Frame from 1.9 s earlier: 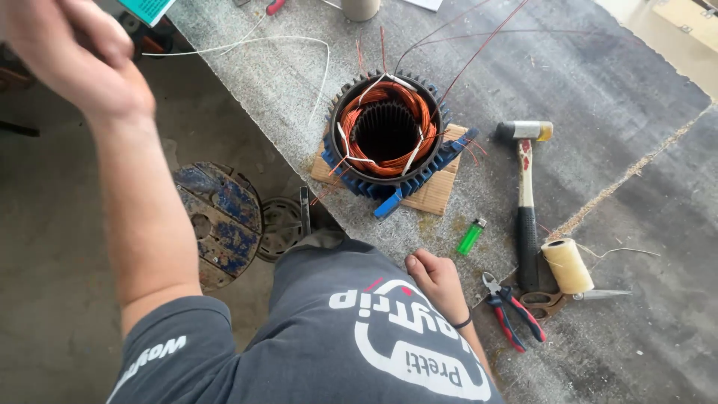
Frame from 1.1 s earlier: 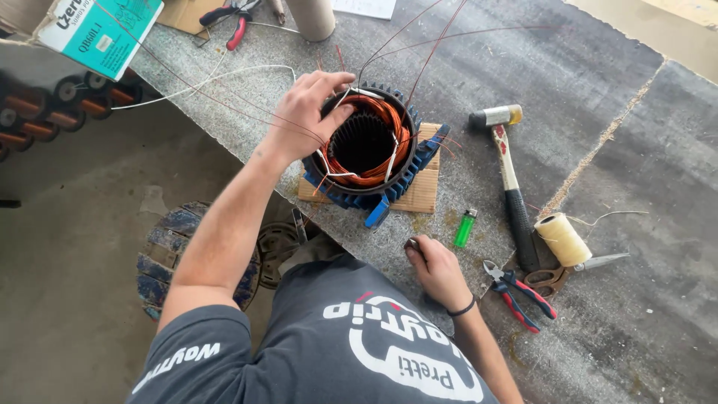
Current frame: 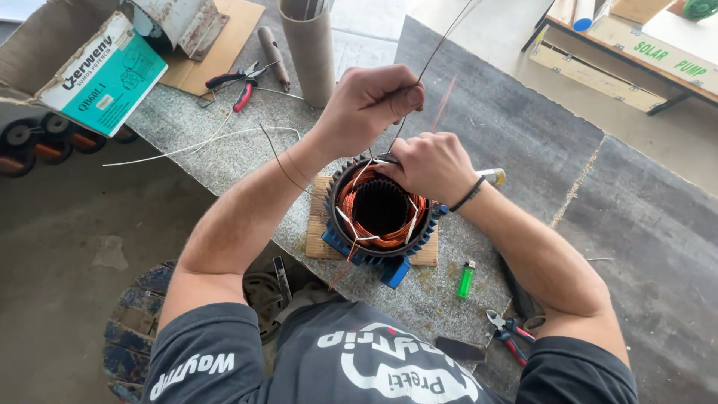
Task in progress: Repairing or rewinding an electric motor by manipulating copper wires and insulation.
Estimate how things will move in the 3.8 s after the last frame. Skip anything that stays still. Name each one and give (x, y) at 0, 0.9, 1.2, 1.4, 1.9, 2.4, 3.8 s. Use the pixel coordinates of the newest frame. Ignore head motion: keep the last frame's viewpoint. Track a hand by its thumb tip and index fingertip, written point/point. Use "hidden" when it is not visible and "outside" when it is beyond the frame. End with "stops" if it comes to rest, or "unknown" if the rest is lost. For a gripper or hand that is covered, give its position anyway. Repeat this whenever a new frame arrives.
copper lead wire: (426, 67) (430, 128) (440, 107) (439, 102) (411, 118) (413, 121) (390, 108)
left hand: (422, 97)/(414, 104) (381, 177)/(384, 142) (392, 178)/(397, 161) (390, 175)/(395, 167) (384, 169)/(389, 162) stops
right hand: (377, 170)/(411, 160) (396, 164)/(417, 173) (449, 77)/(469, 108) (495, 15)/(527, 65) (387, 167)/(425, 170) (386, 161)/(407, 171) (382, 168)/(415, 168)

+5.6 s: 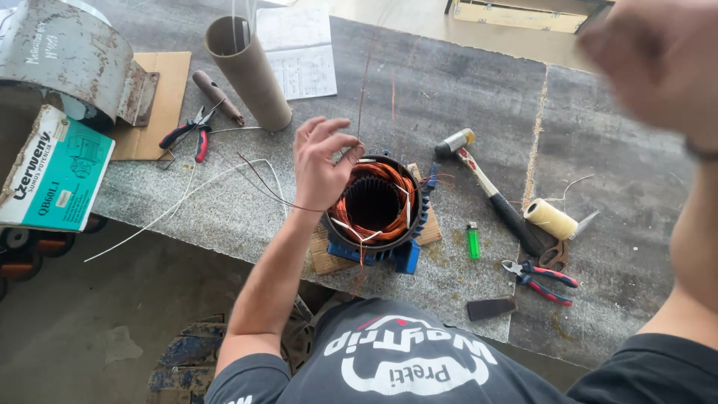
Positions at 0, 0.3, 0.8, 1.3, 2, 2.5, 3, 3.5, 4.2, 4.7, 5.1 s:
small metal wire scraper: hidden hidden hidden hidden (465, 301) (489, 262) (398, 187) (472, 162) (446, 189) hidden hidden
copper lead wire: (362, 95) (369, 76) (360, 116) (374, 74) stops
copper lead wire: (394, 101) (394, 101) (394, 101) (394, 101) (396, 99) (417, 101) (451, 92) (458, 184) (496, 99) (463, 129) (455, 141)
left hand: (361, 149)/(357, 144) (370, 101)/(368, 101) (401, 2)/(402, 22) (351, 117)/(352, 107) (414, 182)/(406, 179) (419, 167)/(422, 167) (426, 152)/(431, 146) (429, 203)/(452, 192) (446, 155)/(460, 158) (437, 189)/(472, 157) (439, 191)/(449, 203)
right hand: (600, 60)/(643, 65) (551, 244)/(551, 253) (545, 280)/(552, 290) (555, 277)/(555, 277) (455, 307)/(470, 308) (480, 266)/(490, 274) (389, 198)/(415, 204) (465, 180)/(490, 210) (428, 202)/(468, 207) (411, 216)/(431, 231) (540, 119)/(579, 156)

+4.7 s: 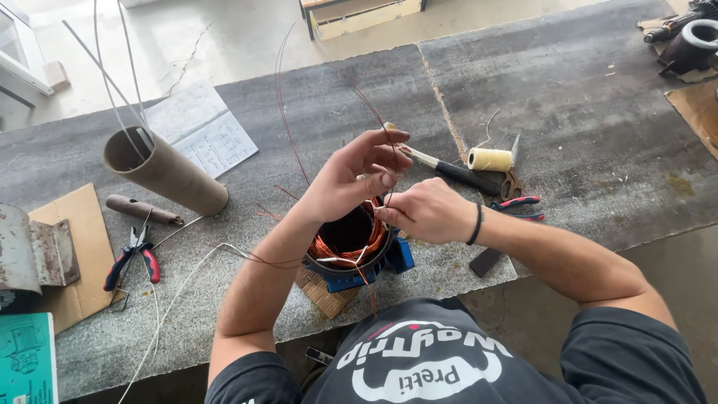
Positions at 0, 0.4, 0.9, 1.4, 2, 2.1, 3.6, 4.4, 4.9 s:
small metal wire scraper: hidden hidden hidden (372, 210) hidden hidden (428, 234) (426, 236) (430, 227)
copper lead wire: (379, 118) (411, 129) (386, 99) (364, 107) (371, 127) (366, 112) hidden hidden (403, 117)
left hand: (391, 178)/(404, 136) (391, 179)/(406, 186) (387, 153)/(402, 156) (364, 158)/(385, 158) (375, 174)/(391, 141) (380, 185)/(395, 146) unknown
right hand: (380, 215)/(403, 217) (446, 74)/(491, 90) (396, 222)/(433, 204) (368, 220)/(392, 214) (365, 216)/(382, 212) (378, 207)/(394, 206) (428, 236)/(440, 243) (424, 244)/(433, 241) (431, 237)/(426, 221)

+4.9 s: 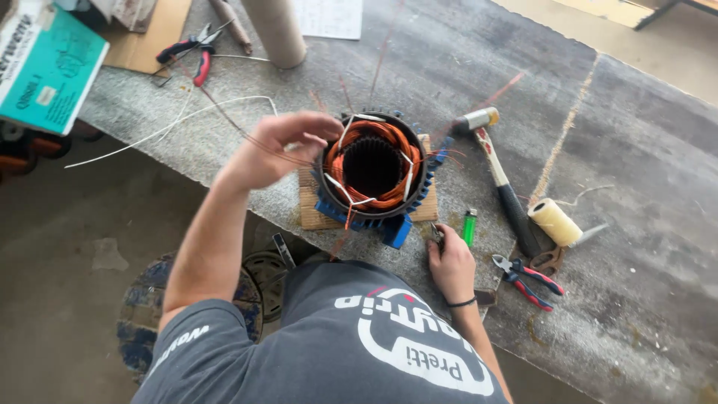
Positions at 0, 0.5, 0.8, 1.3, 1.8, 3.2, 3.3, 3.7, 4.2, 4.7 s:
small metal wire scraper: (436, 232) (430, 234) (433, 236) (433, 235) (429, 230) (409, 234) (409, 233) (419, 241) (432, 250) (446, 261)
pair of copper lead wires: (252, 138) (304, 161) (292, 120) (252, 105) (210, 198) (210, 198) (210, 198) (308, 217) (286, 217) (307, 230)
left hand: (320, 150)/(337, 126) (332, 157)/(334, 153) (311, 98)/(310, 89) (227, 26)/(224, 12) (186, 118)/(189, 111) (322, 197)/(331, 157) (335, 196)/(342, 166) (342, 195)/(346, 188) (327, 199)/(342, 181) (332, 191)/(348, 167)
right hand: (430, 241)/(438, 225) (425, 240)/(433, 229) (426, 239)/(433, 229) (427, 238)/(434, 230) (423, 237)/(432, 227) (412, 236)/(419, 233) (411, 236)/(418, 232) (418, 231)/(422, 229) (435, 244)/(441, 240) (409, 243)/(413, 245)

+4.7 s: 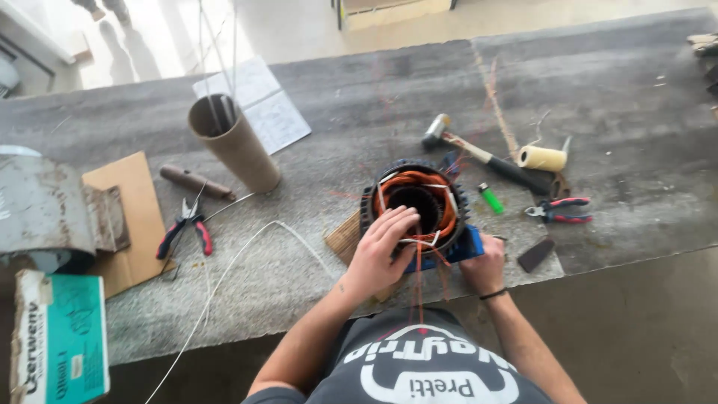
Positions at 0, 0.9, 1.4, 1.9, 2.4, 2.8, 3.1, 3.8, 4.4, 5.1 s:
white insulation sleeve: (232, 264) (232, 264) (232, 264) (232, 264) (232, 264) (232, 264) (232, 264) (232, 264) (185, 286) (192, 307)
small metal wire scraper: (499, 238) (544, 243) (522, 251) (487, 256) (486, 254) (500, 244) (514, 243) (487, 254) (448, 267) (448, 267)
left hand: (411, 245)/(415, 217) (405, 238)/(406, 226) (410, 250)/(406, 227) (406, 272)/(404, 235) (398, 268)/(393, 233) (369, 272)/(352, 243) (301, 272)/(302, 253) (291, 257)/(290, 249) (306, 294)/(306, 290) (312, 319)/(318, 316)
right hand: (461, 247)/(465, 247) (459, 250)/(461, 248) (473, 239)/(477, 238) (481, 242)/(487, 243) (462, 241)/(466, 241) (467, 233)/(472, 233) (481, 239)/(488, 243) (472, 238)/(479, 243) (373, 325)/(375, 318) (391, 338)/(388, 338)

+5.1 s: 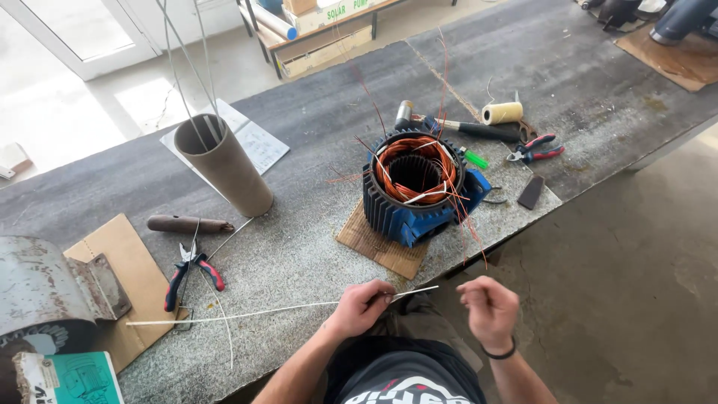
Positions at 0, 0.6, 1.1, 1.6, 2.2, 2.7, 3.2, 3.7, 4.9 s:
white insulation sleeve: (280, 309) (293, 318) (294, 328) (289, 328) (296, 304) (285, 291) (319, 278) (420, 222) (402, 167)
left hand: (388, 298)/(392, 293) (406, 314)/(407, 305) (396, 299)/(396, 294) (398, 304)/(398, 298) (394, 298)/(394, 290) (394, 288)/(394, 280) (402, 264)/(401, 257) (395, 210)/(399, 200) (377, 166)/(389, 162)
right hand: (469, 284)/(464, 288) (424, 302)/(423, 295) (440, 299)/(441, 293) (406, 299)/(407, 291) (438, 291)/(439, 285) (425, 299)/(425, 288) (442, 318)/(446, 306) (456, 249)/(456, 241) (438, 183)/(436, 172)

